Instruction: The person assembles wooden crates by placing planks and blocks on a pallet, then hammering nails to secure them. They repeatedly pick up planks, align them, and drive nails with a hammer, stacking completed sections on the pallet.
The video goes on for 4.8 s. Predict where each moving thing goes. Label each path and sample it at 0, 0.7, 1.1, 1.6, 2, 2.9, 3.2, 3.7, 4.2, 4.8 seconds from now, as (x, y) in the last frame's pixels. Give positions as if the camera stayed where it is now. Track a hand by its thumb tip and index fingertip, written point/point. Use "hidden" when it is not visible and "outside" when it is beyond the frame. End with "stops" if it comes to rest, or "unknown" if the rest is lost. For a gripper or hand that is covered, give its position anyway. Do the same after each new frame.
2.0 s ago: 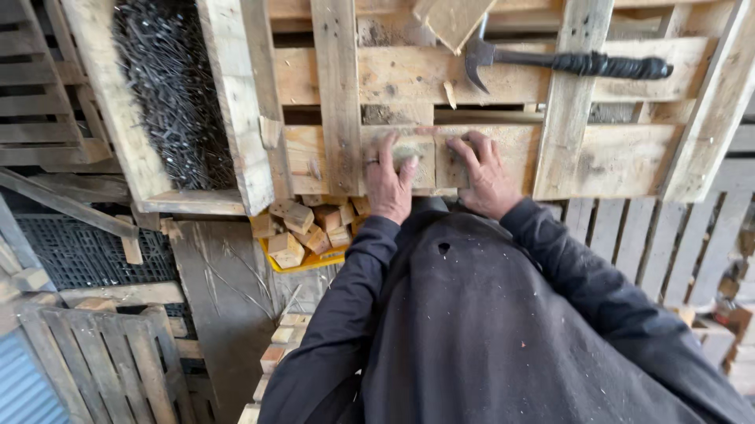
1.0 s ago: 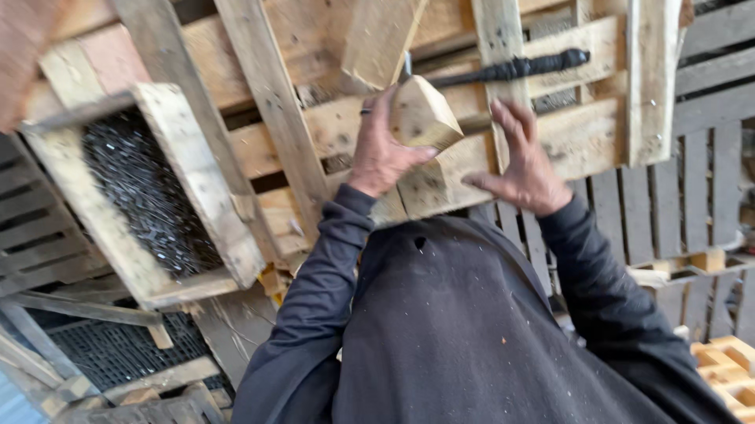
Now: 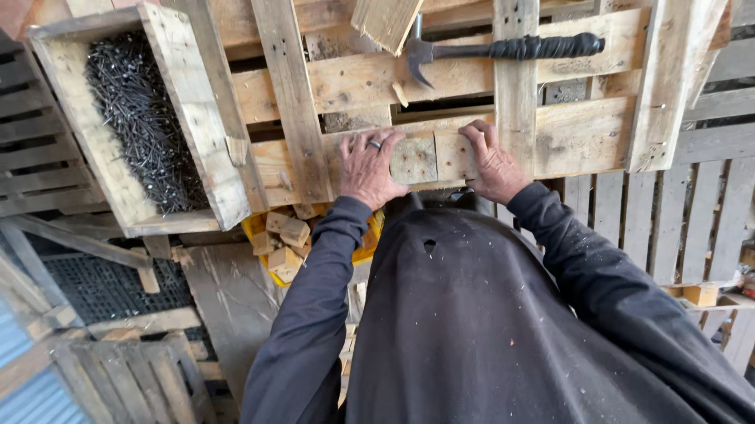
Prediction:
wooden block with cut corner: (352, 165) (364, 168) (364, 168) (364, 168) (364, 168) (364, 168) (364, 168) (363, 153) (370, 175) (343, 171)
weathered square wooden block: (413, 158) (409, 158) (407, 159) (403, 162) (406, 164) (445, 172) (475, 174) stops
pale wooden block: (462, 148) (466, 155) (466, 165) (458, 153) (465, 155) (597, 155) (600, 151) (624, 147) stops
light pine plank: (387, 18) (387, 18) outside outside (651, 46) (651, 46) (651, 46) (651, 46) (651, 46) outside
left hand: (404, 190)/(400, 133) (481, 128)/(457, 129) (468, 126)/(448, 121) (450, 116)/(438, 118) (448, 117)/(442, 113) (460, 183)/(462, 134) (493, 187)/(504, 130) (371, 177)/(375, 122) (371, 184)/(391, 146) (385, 196)/(356, 116)
right hand: (470, 174)/(461, 129) outside outside outside (456, 186)/(465, 121) (610, 175)/(616, 130) (612, 162)/(627, 117) (550, 202)/(591, 168) (514, 195)/(529, 162) (618, 7)/outside

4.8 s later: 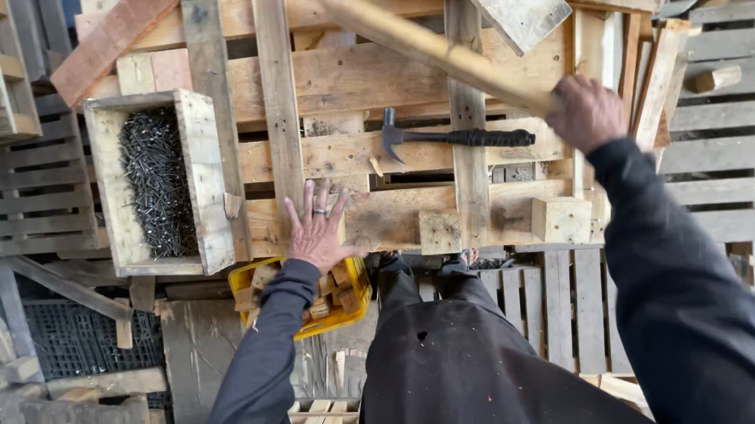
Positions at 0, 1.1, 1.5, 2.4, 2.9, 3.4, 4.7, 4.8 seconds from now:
light pine plank: (442, 53) (430, 174) (371, 181) (395, 160) (443, 228) (446, 237) (438, 238) (437, 238)
left hand: (360, 254)/(338, 183) (372, 172)/(375, 153) (318, 186)/(328, 166) (440, 155)/(386, 79) (455, 264)/(482, 201) (525, 273)/(543, 208) (540, 262)/(562, 210) (539, 262)/(562, 210)
right hand: (546, 113)/(555, 100) (561, 245)/(592, 215) (527, 261)/(547, 234) (417, 310)/(409, 285) (552, 298)/(570, 282) (538, 249)/(554, 202) (531, 249)/(544, 210) (532, 249)/(544, 210)

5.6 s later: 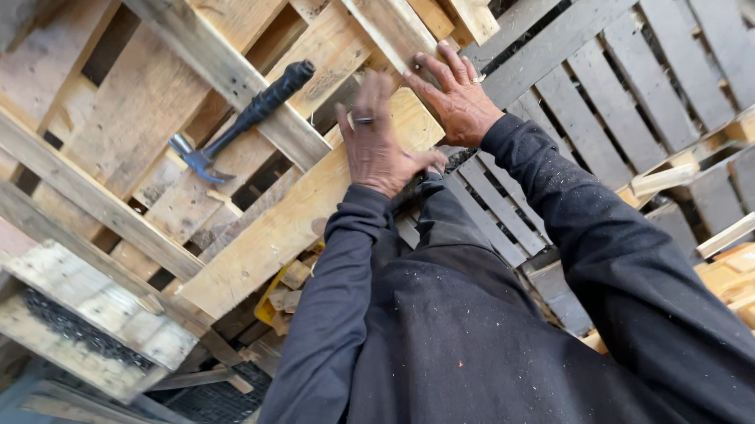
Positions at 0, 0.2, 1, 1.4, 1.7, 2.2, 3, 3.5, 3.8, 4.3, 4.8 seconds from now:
light pine plank: (313, 206) (295, 208) stops
claw hammer with black grip: (238, 125) (238, 125) (238, 125) (238, 125) (238, 125) (238, 125) (238, 125) (238, 125) (238, 125) (238, 125) (267, 99)
handful of nails: hidden hidden hidden hidden hidden (106, 334) (120, 330) (133, 325) (121, 326) (199, 228) (253, 195)
left hand: (440, 155)/(369, 82) (319, 177)/(255, 161) (127, 382)/(120, 379) (99, 357)/(91, 359) (99, 358)/(89, 360) (72, 352)/(86, 328) (118, 326)/(113, 324) (111, 336)/(111, 323) (90, 321)/(83, 313) (186, 229)/(196, 226) (261, 182)/(259, 182)
right hand: (444, 118)/(404, 69) (449, 139)/(447, 76) (180, 348)/(171, 348) (144, 313)/(126, 317) (140, 319)/(136, 320) (115, 334)/(114, 325) (82, 346)/(93, 335) (65, 351)/(70, 342) (100, 316)/(96, 307) (213, 218)/(211, 198) (283, 104)/(260, 76)

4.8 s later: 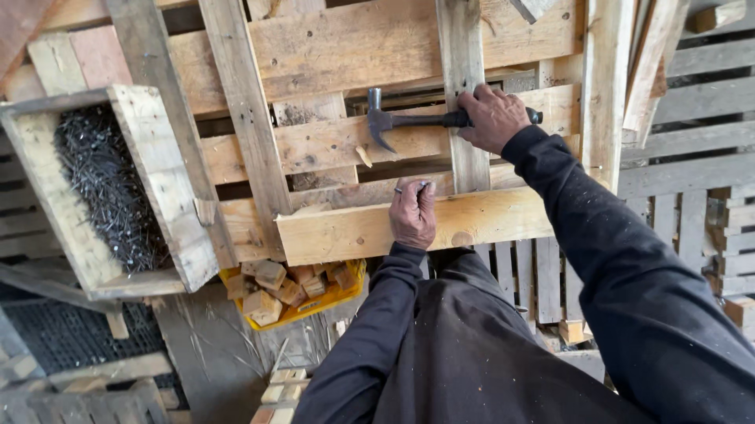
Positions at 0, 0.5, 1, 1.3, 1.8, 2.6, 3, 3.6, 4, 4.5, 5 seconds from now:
claw hammer with black grip: (446, 119) (522, 168) (540, 340) (552, 316) (521, 289) (634, 300) (612, 274) outside (634, 279) (602, 276) (588, 259)
handful of nails: (412, 190) (413, 178) (484, 209) (546, 205) (535, 207) (556, 200) hidden hidden hidden hidden (547, 174)
left hand: (429, 185)/(424, 182) (425, 176)/(422, 174) (499, 213)/(493, 210) (556, 211)/(552, 206) (547, 210)/(543, 205) (576, 204)/(575, 196) (565, 186)/(573, 175) (553, 166)/(554, 158) (545, 170)/(547, 159) (546, 167)/(547, 160) (571, 160)/(568, 148)
right hand: (462, 132)/(462, 102) (530, 215)/(527, 209) (501, 339)/(499, 340) (505, 331)/(511, 327) (499, 315)/(505, 309) (580, 315)/(575, 317) (583, 301)/(580, 311) (744, 388)/(721, 380) (614, 303)/(605, 313) (584, 289)/(584, 292) (566, 282)/(566, 287)

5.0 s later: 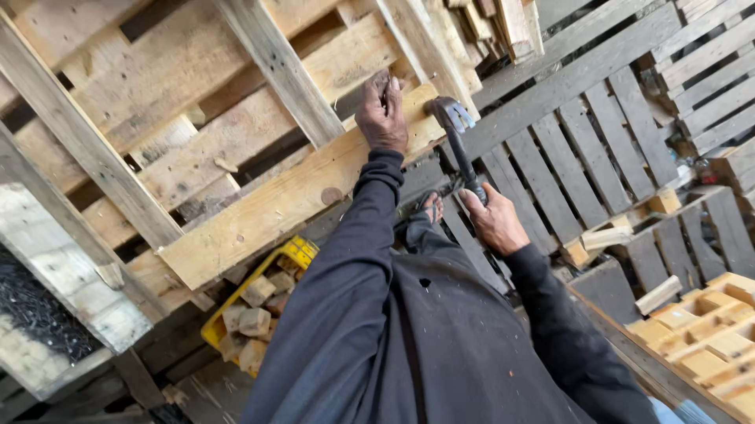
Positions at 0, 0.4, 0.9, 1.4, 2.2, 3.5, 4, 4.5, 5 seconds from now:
light pine plank: (304, 188) (304, 188) (304, 188) (304, 188) (304, 188) (304, 188) (304, 188) (304, 188) (315, 175)
claw hammer with black grip: (460, 157) (458, 169) (455, 175) (459, 184) (645, 269) (478, 173) (458, 175) (390, 111) (343, 85)
handful of nails: (385, 97) (385, 117) (394, 146) (408, 121) hidden hidden hidden hidden hidden
left hand: (393, 73)/(389, 64) (370, 82)/(383, 91) (385, 110)/(397, 122) (418, 120)/(417, 111) (382, 102)/(375, 82) (369, 93)/(369, 88) (368, 87)/(374, 91) (313, 129)/(312, 132) (313, 214)/(259, 165)
right hand: (463, 190)/(473, 196) (453, 200)/(457, 205) (452, 207)/(454, 213) (453, 218)/(455, 227) (523, 246)/(517, 221) (473, 209)/(477, 224) (447, 212)/(454, 222) (415, 149)/(433, 131) (377, 96)/(367, 79)

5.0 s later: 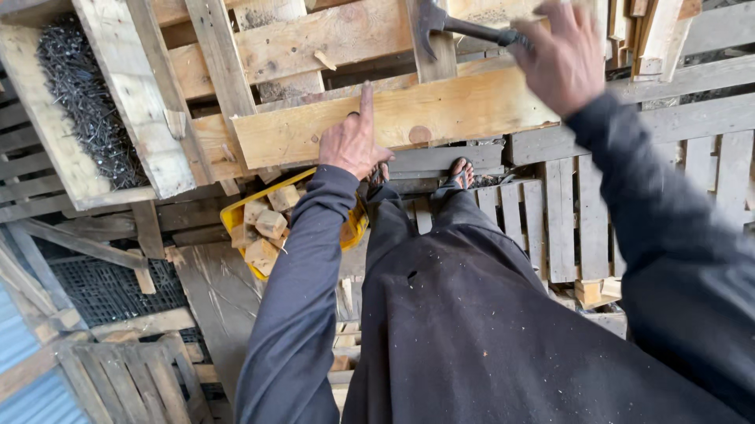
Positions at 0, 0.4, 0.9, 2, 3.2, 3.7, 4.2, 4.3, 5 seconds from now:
claw hammer with black grip: (490, 33) (494, 37) (494, 37) (494, 37) (494, 37) (494, 37) (494, 37) (494, 37) (495, 7)
handful of nails: hidden hidden hidden hidden hidden hidden (366, 150) (372, 155) (386, 173)
left hand: (388, 156)/(359, 84) (390, 157)/(363, 90) (386, 164)/(360, 96) (393, 167)/(365, 101) (396, 149)/(364, 78) (408, 152)/(376, 79) (348, 134)/(357, 124) (350, 138)/(360, 129) (366, 148)/(376, 147)
right hand: (519, 60)/(520, 37) (435, 173)/(443, 130) (406, 152)/(409, 118) (406, 152)/(409, 120) (404, 141)/(412, 104) (418, 163)/(431, 110) (486, 150)/(484, 133) (503, 105)/(504, 86) (525, 28)/(543, 1)

